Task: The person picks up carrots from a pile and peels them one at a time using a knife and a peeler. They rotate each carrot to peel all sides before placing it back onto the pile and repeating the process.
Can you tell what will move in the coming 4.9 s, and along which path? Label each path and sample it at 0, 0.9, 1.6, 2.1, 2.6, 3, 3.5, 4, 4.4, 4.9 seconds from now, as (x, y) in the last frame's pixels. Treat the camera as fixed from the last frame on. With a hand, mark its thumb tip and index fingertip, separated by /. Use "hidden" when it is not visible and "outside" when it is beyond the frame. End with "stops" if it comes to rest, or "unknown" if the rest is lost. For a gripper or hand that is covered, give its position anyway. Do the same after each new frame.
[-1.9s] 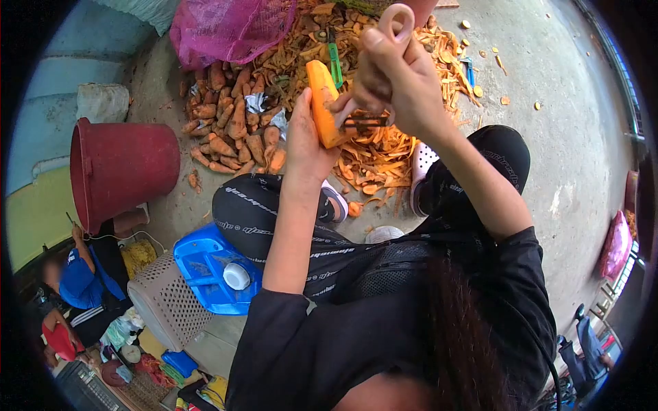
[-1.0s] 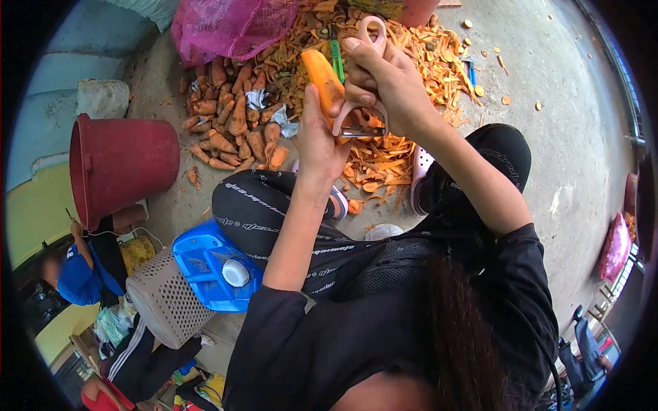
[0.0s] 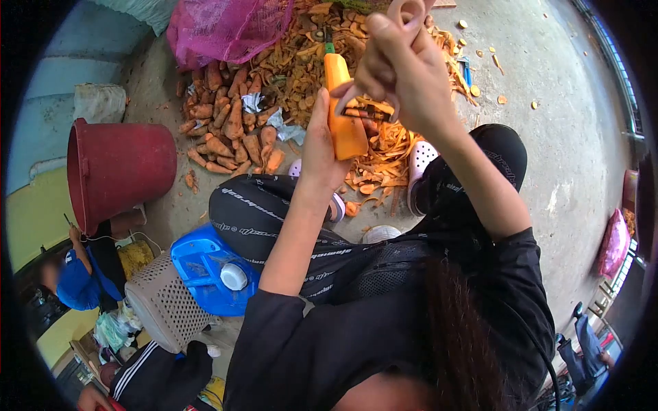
pink Y-shaped peeler: (382, 67) (393, 38) (367, 83) (401, 20) (374, 81) (370, 84) (384, 28) (368, 85) (387, 26) (390, 50)
long thick carrot: (344, 107) (341, 109) (341, 105) (348, 107) (333, 101) (334, 102) (375, 120) (340, 108) (355, 112) (337, 108)
left hand: (317, 92)/(350, 90) (321, 90)/(349, 89) (317, 94)/(347, 90) (318, 89)/(352, 94) (307, 89)/(347, 87) (312, 91)/(343, 86) (351, 102)/(381, 107) (315, 95)/(350, 93) (329, 92)/(360, 96) (314, 88)/(346, 85)
right hand: (374, 24)/(382, 47) outside/(402, 7) (359, 43)/(368, 61) outside (365, 49)/(372, 62) (360, 51)/(371, 66) outside (356, 50)/(367, 66) outside (377, 11)/(382, 19)

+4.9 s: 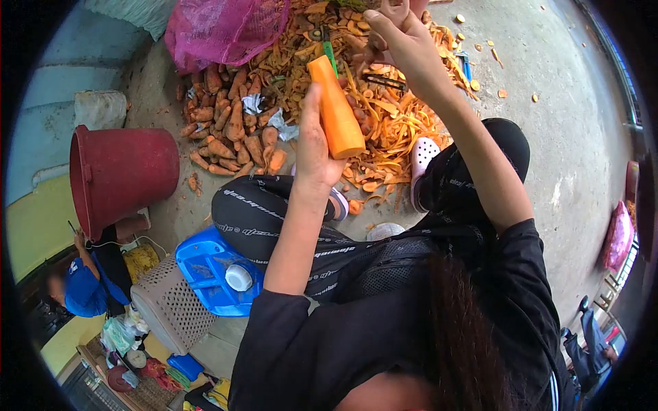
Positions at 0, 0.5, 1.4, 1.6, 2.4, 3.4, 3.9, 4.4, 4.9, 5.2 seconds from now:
pink Y-shaped peeler: (387, 46) (383, 71) (371, 55) (373, 52) (378, 43) (384, 56) (356, 68) (355, 71) (382, 18) (363, 68)
long thick carrot: (335, 107) (324, 111) (320, 49) hidden hidden hidden hidden hidden hidden hidden
tapered carrot: (361, 47) (361, 47) (361, 47) (361, 47) (361, 40) (330, 108) (336, 104) (341, 107) (344, 110) (329, 103)
left hand: (311, 87)/(344, 84) (319, 85)/(325, 90) (248, 91)/(292, 81) (264, 88)/(299, 86) (306, 89)/(316, 91) (308, 89)/(328, 86) (305, 87)/(327, 95) (312, 90)/(338, 90) (316, 87)/(344, 86) (298, 89)/(332, 73)
right hand: (371, 8)/(377, 16) (359, 59)/(365, 49) (354, 73)/(350, 57) outside (355, 48)/(375, 50) (385, 5)/(387, 18) (346, 24)/(356, 36) (347, 24)/(355, 36) outside (358, 24)/(359, 34)

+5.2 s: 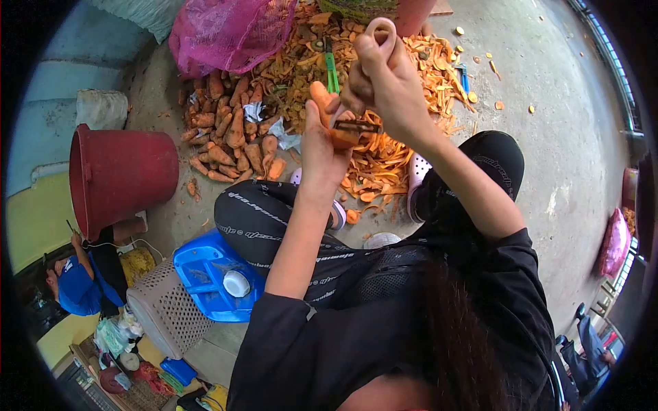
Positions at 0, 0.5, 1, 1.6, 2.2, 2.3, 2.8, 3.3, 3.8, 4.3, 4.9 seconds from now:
pink Y-shaped peeler: (367, 82) (362, 92) (390, 37) (364, 96) (364, 97) (362, 97) (364, 87) (403, 22) (361, 98) (356, 98) (369, 63)
tapered carrot: (331, 114) (330, 109) (364, 123) (324, 112) (329, 108) (329, 108) (347, 119) (346, 116) (325, 114) (327, 110) (356, 133)
left hand: (302, 99)/(336, 86) (309, 102)/(337, 94) (344, 102)/(372, 104) (300, 107)/(327, 99) (304, 105)/(336, 94) (306, 104)/(336, 93) (323, 102)/(346, 94) (326, 100)/(350, 99) (301, 105)/(329, 100) (301, 105)/(333, 102) (330, 106)/(357, 101)
right hand: (363, 40)/(364, 49) (354, 50)/(357, 55) (394, 3)/(391, 2) (367, 57)/(366, 62) (355, 56)/(360, 63) (356, 54)/(361, 63) (355, 46)/(363, 56) (383, 10)/(390, 5) (355, 67)/(367, 66) (346, 65)/(355, 66) (360, 23)/(370, 35)

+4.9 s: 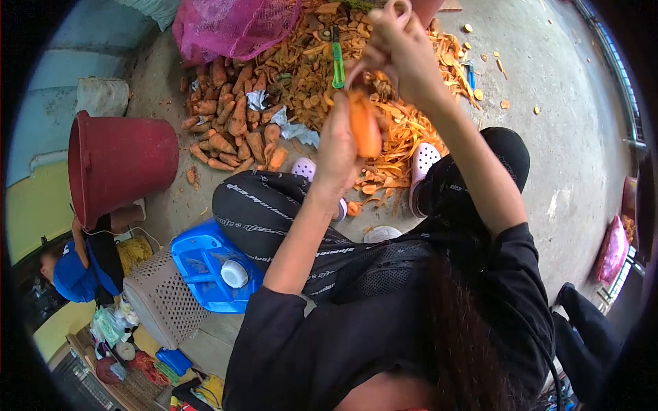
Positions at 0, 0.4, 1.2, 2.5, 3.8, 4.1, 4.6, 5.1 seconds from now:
pink Y-shaped peeler: (381, 51) (395, 40) (399, 26) (389, 33) (395, 34) (376, 82) (367, 87) (409, 20)
tapered carrot: (363, 123) (359, 112) (347, 109) (370, 122) (343, 109) (338, 108) (343, 103) (354, 109)
left hand: (338, 94)/(366, 90) (332, 90)/(362, 89) (325, 88)/(354, 83) (351, 98)/(379, 102) (321, 90)/(350, 88) (319, 88)/(344, 87) (326, 95)/(347, 89) (335, 90)/(365, 87)
right hand: (374, 10)/(384, 24) outside outside (382, 1)/outside outside (368, 46)/(370, 46) (354, 54)/(357, 53) outside

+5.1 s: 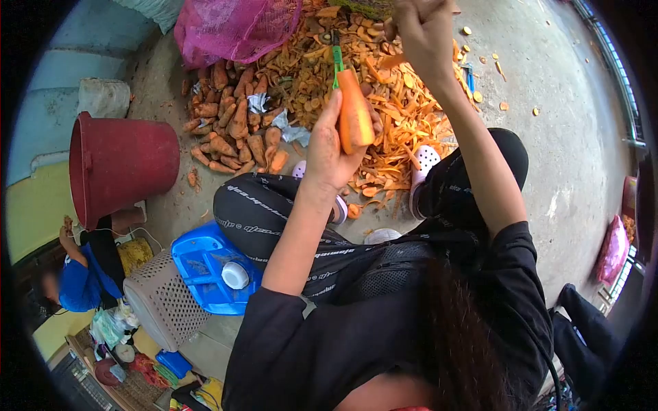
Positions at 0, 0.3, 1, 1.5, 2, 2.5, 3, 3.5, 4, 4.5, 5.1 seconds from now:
pink Y-shaped peeler: (407, 23) (386, 68) (387, 69) (369, 84) (402, 28) (385, 49) (374, 85) (408, 16) (390, 61) (372, 86) (391, 45)
tapered carrot: (354, 111) (340, 111) (334, 109) (339, 102) (361, 113) (365, 121) (352, 113) (349, 110) (344, 113) (344, 109) (349, 110)
left hand: (335, 92)/(365, 88) (323, 91)/(345, 87) (318, 89)/(336, 85) (312, 93)/(347, 89) (338, 94)/(363, 94) (341, 92)/(367, 88) (335, 100)/(349, 92) (324, 88)/(352, 88) (320, 92)/(346, 85) (329, 95)/(347, 90) (322, 94)/(349, 84)
right hand: outside (373, 39)/(388, 20) (377, 36)/(385, 32) (355, 53)/(365, 47) outside (380, 13)/(390, 11) (356, 53)/(368, 49) outside (380, 25)/(388, 31) (358, 52)/(368, 56) (391, 4)/(397, 8)

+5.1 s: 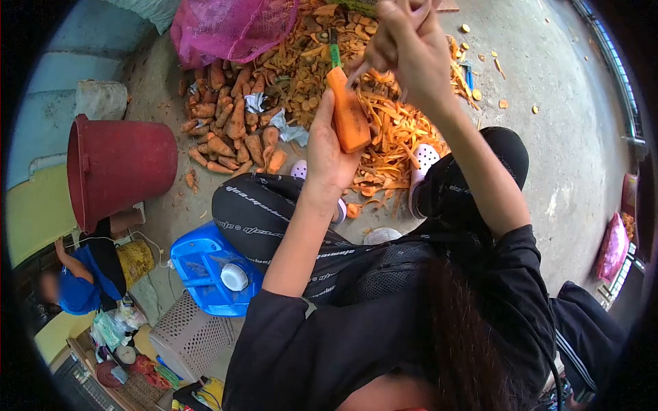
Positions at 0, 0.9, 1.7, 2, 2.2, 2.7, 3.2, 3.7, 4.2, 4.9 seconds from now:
pink Y-shaped peeler: (391, 43) (407, 25) (395, 20) (402, 50) (387, 84) (408, 13) (371, 105) (411, 51) (417, 27) (415, 23)
tapered carrot: (347, 110) (359, 117) (378, 122) (355, 115) (355, 112) (358, 115) (334, 102) (358, 111) (366, 120) (360, 115)
left hand: (320, 94)/(347, 83) (335, 91)/(364, 93) (355, 98)/(386, 102) (333, 95)/(358, 91) (330, 95)/(357, 87) (338, 93)/(371, 88) (337, 92)/(344, 84) (379, 113)/(373, 114) (382, 125)/(372, 126) (375, 114)/(364, 120)
right hand: (390, 1)/(397, 5) outside outside (400, 6)/(409, 11) (373, 48)/(378, 50) outside (351, 146)/(346, 95) (416, 3)/(419, 17) outside/(423, 6) outside/(419, 2)

